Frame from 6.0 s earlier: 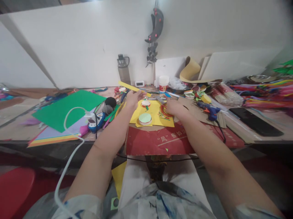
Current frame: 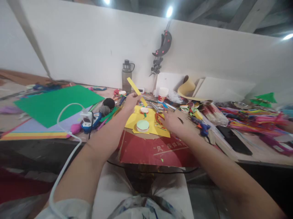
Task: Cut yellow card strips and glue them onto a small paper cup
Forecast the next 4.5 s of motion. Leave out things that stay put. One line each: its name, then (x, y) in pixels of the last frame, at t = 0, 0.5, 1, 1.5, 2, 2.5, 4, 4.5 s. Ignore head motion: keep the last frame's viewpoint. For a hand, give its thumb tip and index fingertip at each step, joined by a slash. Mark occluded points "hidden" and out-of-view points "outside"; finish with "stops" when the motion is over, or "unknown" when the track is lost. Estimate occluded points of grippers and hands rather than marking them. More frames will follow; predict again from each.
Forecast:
red and yellow handled scissors: (158, 116) (161, 108) (159, 102) (156, 109) stops
left hand: (142, 95)/(140, 97) (145, 96)/(142, 98) (143, 94)/(140, 96) (135, 87)/(133, 91) (140, 88)/(136, 93) stops
right hand: (161, 118)/(163, 116) (161, 114)/(164, 107) (152, 105)/(152, 100) (147, 111)/(154, 115) (146, 111)/(154, 117) (145, 112)/(152, 117) (146, 111)/(150, 116) (146, 111)/(150, 117)

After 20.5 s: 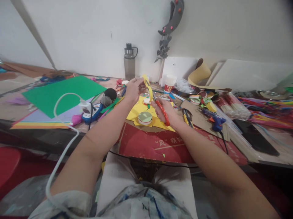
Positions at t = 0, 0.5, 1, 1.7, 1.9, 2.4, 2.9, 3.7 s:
yellow card strip: (148, 87) (149, 88) (150, 89) (149, 88) (151, 89) (152, 92) (152, 92) (138, 89)
left hand: (146, 77)/(143, 81) (147, 79)/(145, 83) (149, 79)/(145, 83) (147, 79)/(145, 83) (148, 79)/(145, 84) (151, 81)/(148, 85) (151, 81)/(148, 85) (131, 75)/(130, 79)

